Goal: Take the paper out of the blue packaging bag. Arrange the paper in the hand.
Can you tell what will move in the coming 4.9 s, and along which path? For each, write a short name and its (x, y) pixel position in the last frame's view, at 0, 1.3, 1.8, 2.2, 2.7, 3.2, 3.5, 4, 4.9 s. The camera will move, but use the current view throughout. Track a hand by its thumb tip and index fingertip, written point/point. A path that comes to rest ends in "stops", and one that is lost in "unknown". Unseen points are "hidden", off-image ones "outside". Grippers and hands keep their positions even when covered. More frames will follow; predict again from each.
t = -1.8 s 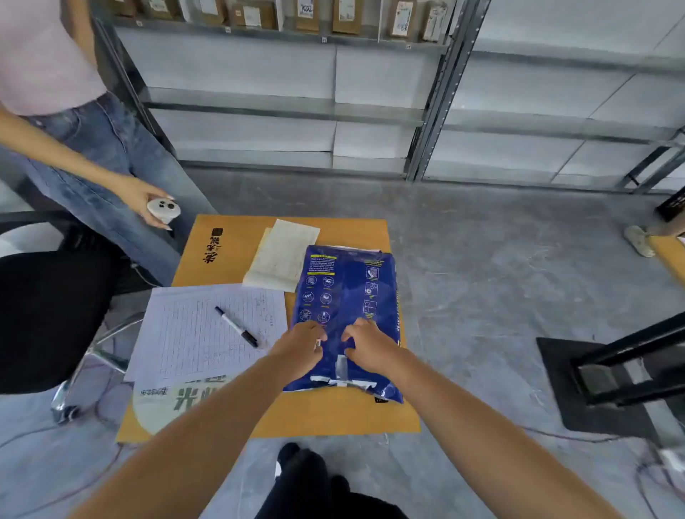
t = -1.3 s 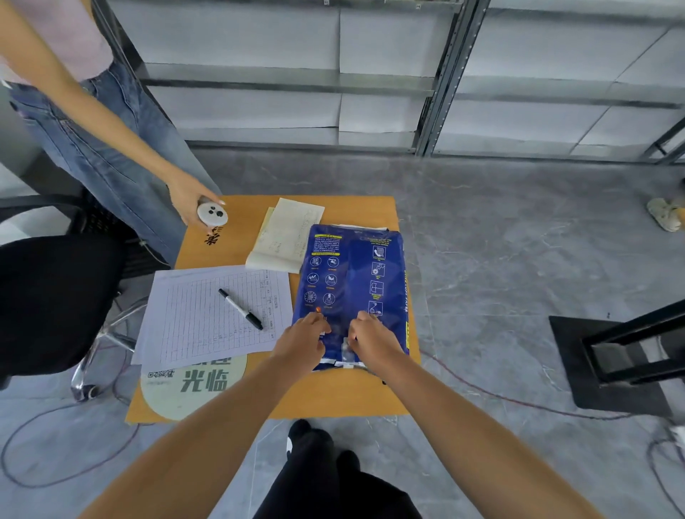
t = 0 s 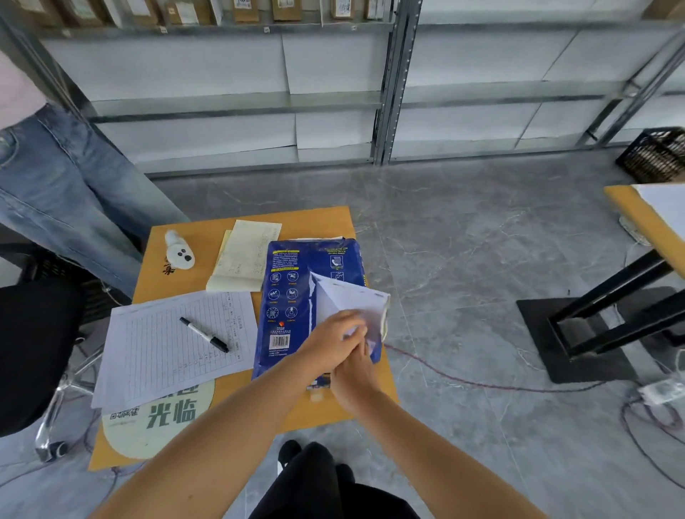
blue paper packaging bag: (314, 305) (312, 304) (313, 306) (313, 304) (318, 290) stops
stack of white paper: hidden (314, 337) (314, 337) (314, 337) (317, 350) (315, 351) (313, 352) (321, 378) (290, 457)
left hand: (364, 328)/(371, 322) (257, 382)/(262, 392) (263, 377)/(261, 380) (270, 358)/(267, 369) (264, 369)/(261, 377) (265, 368)/(264, 361) (273, 388)/(279, 367) (292, 370)/(289, 358) (238, 449)/(247, 429)
right hand: (337, 359)/(345, 326) (373, 359)/(374, 366) (370, 351)/(373, 361) (362, 351)/(363, 361) (365, 380)/(368, 389) (348, 388)/(344, 378) (352, 350)/(356, 352) (354, 355)/(351, 362) (342, 455)/(343, 446)

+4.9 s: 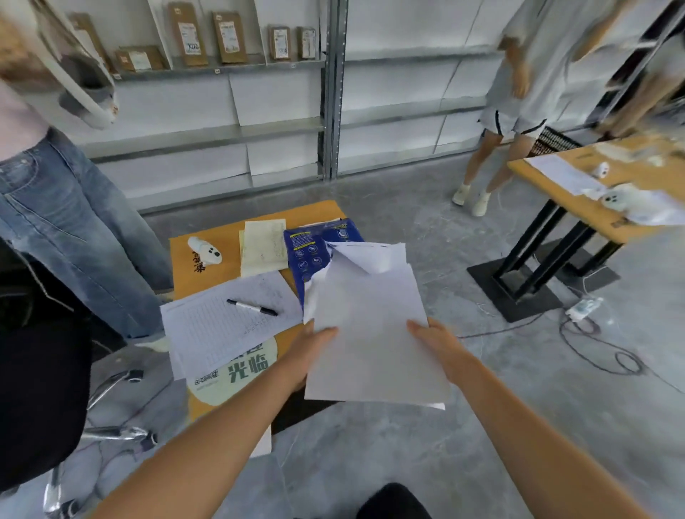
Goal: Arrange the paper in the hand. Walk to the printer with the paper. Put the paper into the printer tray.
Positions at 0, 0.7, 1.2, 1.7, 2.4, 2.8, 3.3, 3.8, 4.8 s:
stack of white paper: (372, 334) outside hidden hidden hidden hidden hidden hidden hidden
left hand: (340, 332)/(340, 322) outside unknown

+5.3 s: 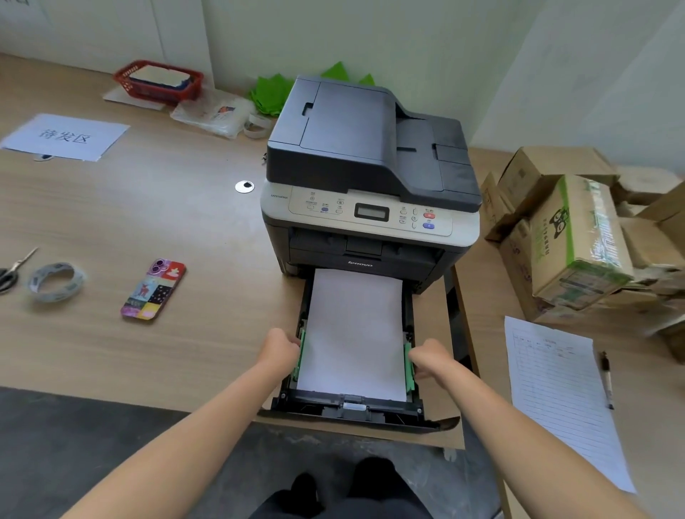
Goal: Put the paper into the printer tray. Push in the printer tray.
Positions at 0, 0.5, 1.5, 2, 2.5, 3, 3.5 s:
black printer paper tray: (354, 358) (354, 355) (352, 336) (352, 321) (354, 303) (353, 289) (355, 282)
left hand: (288, 347)/(297, 347) (330, 357)/(304, 340) (336, 378)/(312, 331) (354, 373)/(364, 352) (331, 328)/(331, 317) (339, 292)/(329, 285) (339, 296)/(334, 287)
right hand: (415, 358)/(419, 353) (409, 357)/(416, 351) (383, 336)/(374, 342) (384, 359)/(371, 360) (393, 327)/(378, 325) (398, 304)/(385, 301) (391, 296)/(383, 297)

